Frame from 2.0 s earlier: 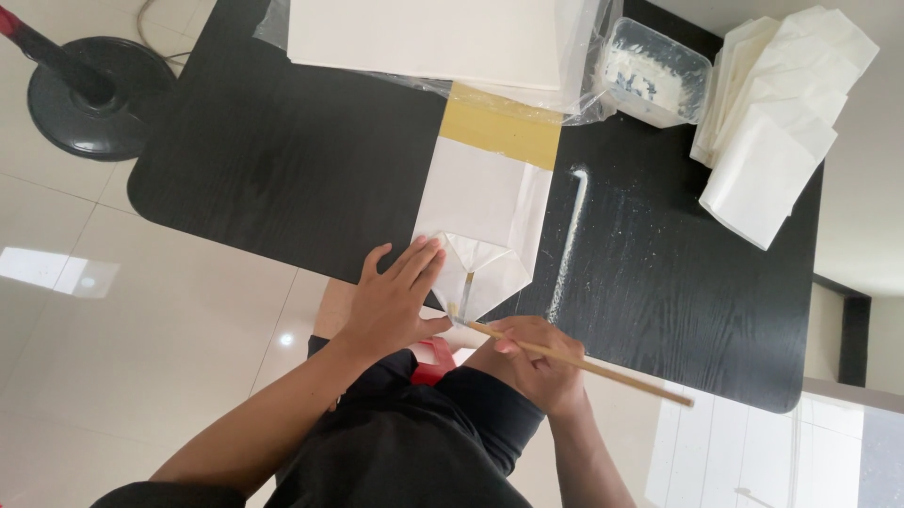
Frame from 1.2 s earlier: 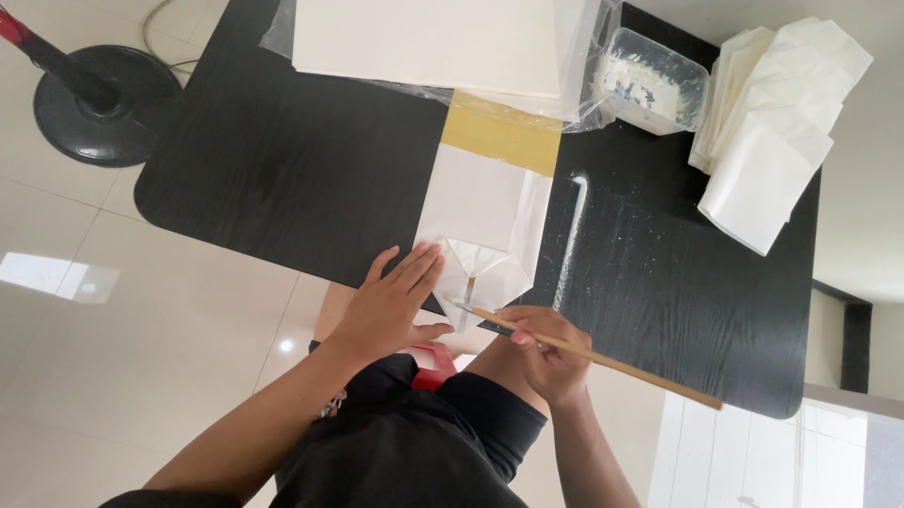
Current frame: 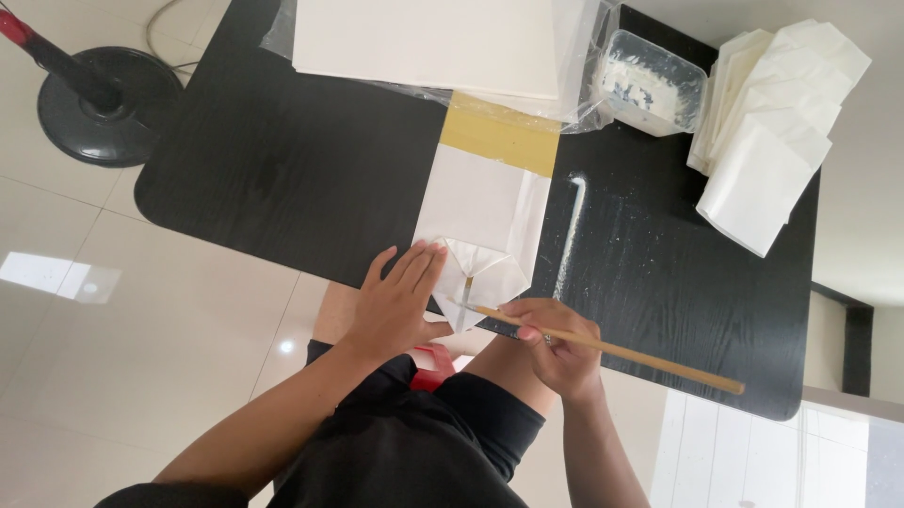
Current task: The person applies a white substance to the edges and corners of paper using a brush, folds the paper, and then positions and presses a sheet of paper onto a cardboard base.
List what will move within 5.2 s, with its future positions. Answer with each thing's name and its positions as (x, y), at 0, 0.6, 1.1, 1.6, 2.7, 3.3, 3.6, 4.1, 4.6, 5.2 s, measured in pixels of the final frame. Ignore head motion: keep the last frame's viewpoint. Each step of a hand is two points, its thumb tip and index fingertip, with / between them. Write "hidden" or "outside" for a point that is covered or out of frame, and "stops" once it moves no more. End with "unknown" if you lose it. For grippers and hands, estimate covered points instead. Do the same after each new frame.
wooden-handled glue brush: (600, 347) (583, 333) (610, 340) (620, 358) (596, 349) (580, 331) (597, 326) (585, 318) (584, 320) (594, 314)
left hand: (456, 316)/(447, 254) (457, 318)/(447, 254) (450, 321)/(462, 267) (451, 319)/(463, 268) (447, 321)/(450, 255) (444, 333)/(449, 262) (455, 321)/(450, 256) stops
right hand: (516, 326)/(521, 321) (509, 318)/(513, 315) (527, 322)/(529, 318) (533, 333)/(538, 331) (521, 322)/(526, 321) (506, 319)/(511, 317) (517, 310)/(521, 309) (520, 325)/(518, 329) (520, 330)/(521, 333) (531, 326)/(529, 329)

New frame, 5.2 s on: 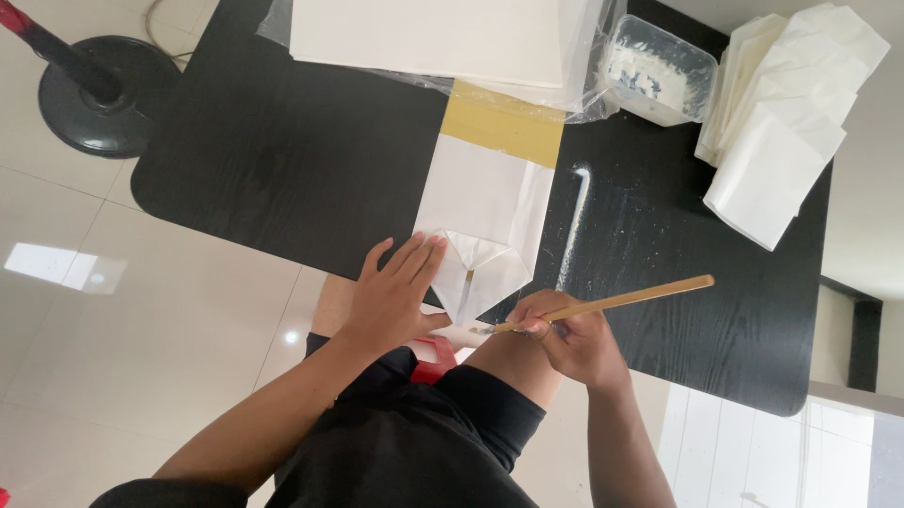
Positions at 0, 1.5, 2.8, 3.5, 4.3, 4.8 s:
wooden-handled glue brush: (592, 306) (583, 381) (579, 379) (604, 336) (623, 327) (691, 346)
left hand: (451, 310)/(447, 247) (452, 311)/(444, 248) (453, 311)/(448, 248) (453, 307)/(440, 240) (451, 309)/(432, 232) (453, 310)/(437, 232)
right hand: (527, 318)/(525, 322) (506, 353)/(513, 353) (501, 337)/(513, 341) (528, 312)/(543, 315) (559, 301)/(567, 309) (620, 306)/(624, 314)

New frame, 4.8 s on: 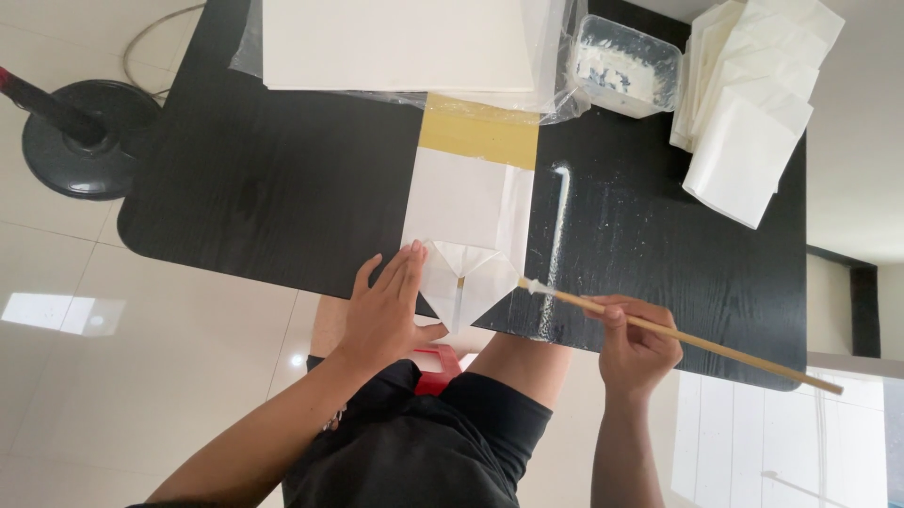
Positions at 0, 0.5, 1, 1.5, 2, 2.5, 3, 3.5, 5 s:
wooden-handled glue brush: (678, 336) (716, 200) (656, 130) (646, 142) stops
folded white paper bag: (468, 236) (469, 243) (469, 234) (464, 241) (461, 242) (463, 241) (443, 300) (441, 304) (355, 258)
yellow cardboard template: (479, 133) (479, 133) (479, 133) (479, 133) (479, 133) (479, 133) (467, 179) (465, 188) (464, 244)
left hand: (448, 321)/(424, 247) (461, 322)/(449, 233) (462, 298)/(450, 232) (450, 293)/(453, 249) (442, 298)/(449, 258) (444, 299)/(439, 293) (414, 369)/(428, 347) (413, 383)/(423, 348) (350, 282)/(343, 276)
right hand: (610, 302)/(614, 309) (696, 155)/(689, 154) (630, 127)/(667, 98) (537, 277)/(573, 238) (464, 307)/(481, 263) (460, 311)/(463, 295) (466, 350)/(470, 317) (479, 147)/(504, 126) (515, 271)/(557, 242)

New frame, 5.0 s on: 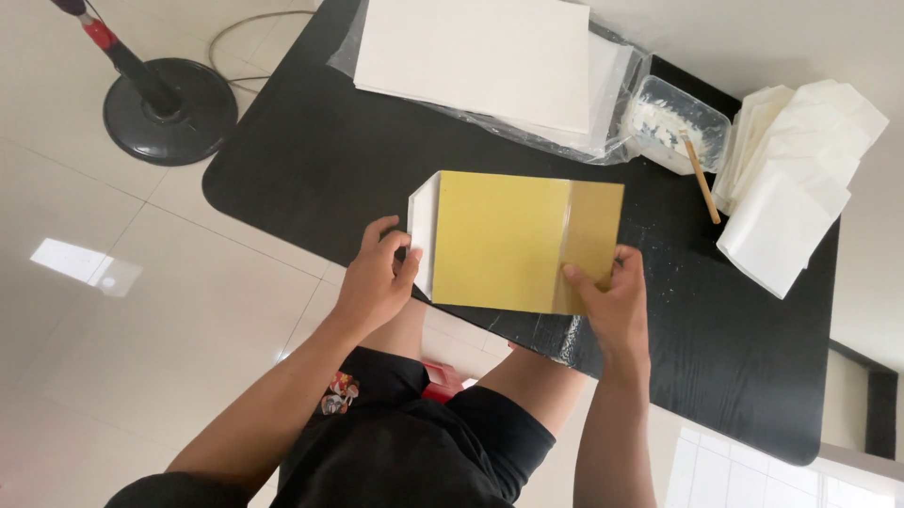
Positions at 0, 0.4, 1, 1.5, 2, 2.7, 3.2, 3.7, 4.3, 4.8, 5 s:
folded white paper bag: (422, 234) (473, 247) (366, 179) (348, 189) (570, 353) (778, 222) (798, 230) stops
yellow cardboard template: (520, 243) (562, 286) (631, 290) (504, 230) (547, 226) (491, 234) (495, 234) (511, 234) (498, 303) (503, 246) (518, 228)
left hand: (417, 252)/(408, 249) (453, 260)/(454, 253) (282, 195)/(277, 188) (267, 193)/(255, 195) (509, 326)/(514, 310) (487, 293)/(478, 274) (477, 291)/(444, 211) (478, 285)/(447, 213) (476, 282)/(450, 192) (515, 252)/(499, 187) (537, 209)/(517, 147)
right hand: (569, 271)/(610, 253) (626, 317)/(640, 313) (724, 325)/(730, 322) (559, 184)/(577, 144) (597, 363)/(611, 336) (792, 239)/(819, 249) (770, 280)/(803, 286) (501, 305)/(539, 277) (564, 315)/(600, 274) (510, 270)/(548, 240) (505, 275)/(535, 247)

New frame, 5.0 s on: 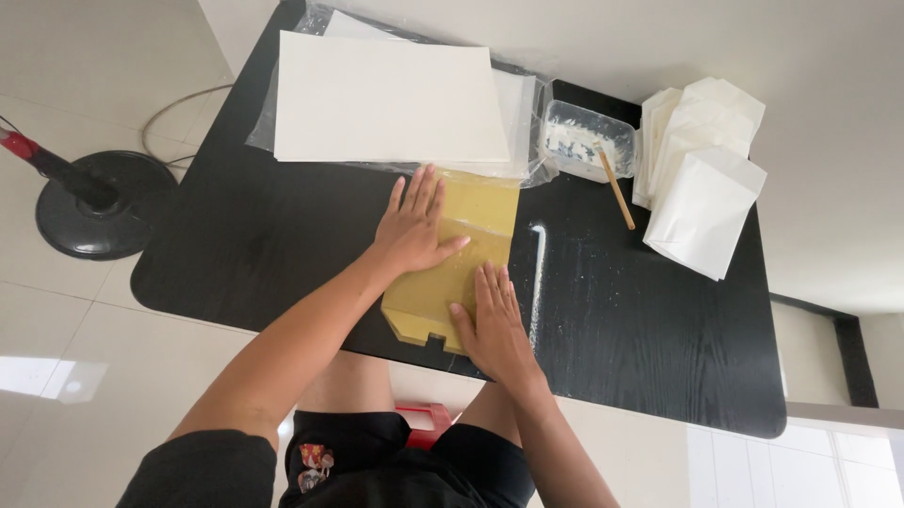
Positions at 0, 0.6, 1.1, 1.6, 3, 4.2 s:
yellow cardboard template: (455, 261) (464, 254) (446, 243) stops
left hand: (471, 239)/(443, 184) (474, 221)/(444, 171) (411, 167)/(405, 142) (397, 170)/(399, 146) (362, 178)/(394, 148) (289, 150)/(295, 160)

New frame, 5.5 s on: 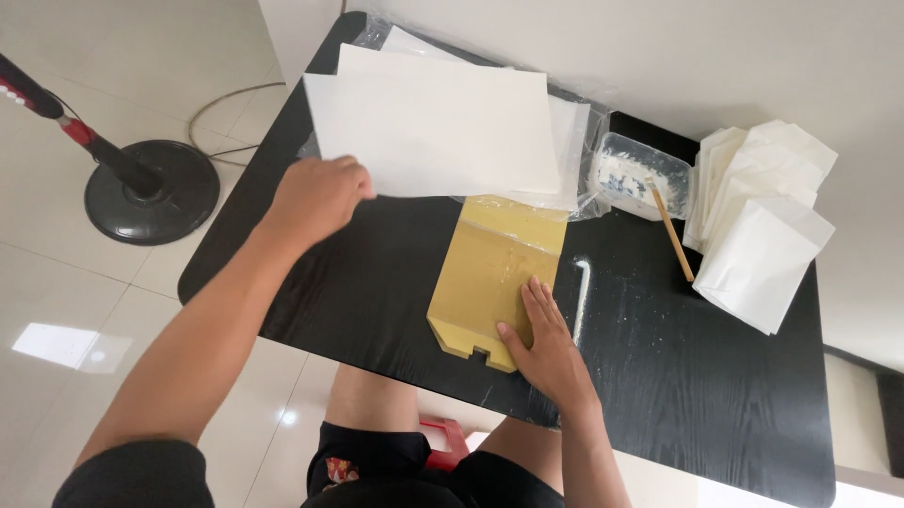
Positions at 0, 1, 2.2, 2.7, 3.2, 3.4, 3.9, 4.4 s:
yellow cardboard template: (497, 281) (497, 281) (515, 267) (509, 267) (502, 270) stops
flat white paper sheet: (435, 135) (369, 346) (400, 306) (418, 292) (425, 286) stops
left hand: (366, 190)/(353, 201) (437, 342)/(412, 281) (412, 326)/(396, 251) (427, 340)/(411, 234) (423, 353)/(411, 232) (421, 351)/(411, 231) (426, 349)/(417, 230) (430, 352)/(416, 235)
right hand: (497, 325)/(521, 289) (515, 352)/(521, 333) (524, 341)/(522, 332) (511, 343)/(505, 322) (510, 339)/(508, 324) (509, 339)/(508, 329) (509, 337)/(507, 322) (509, 327)/(506, 322)

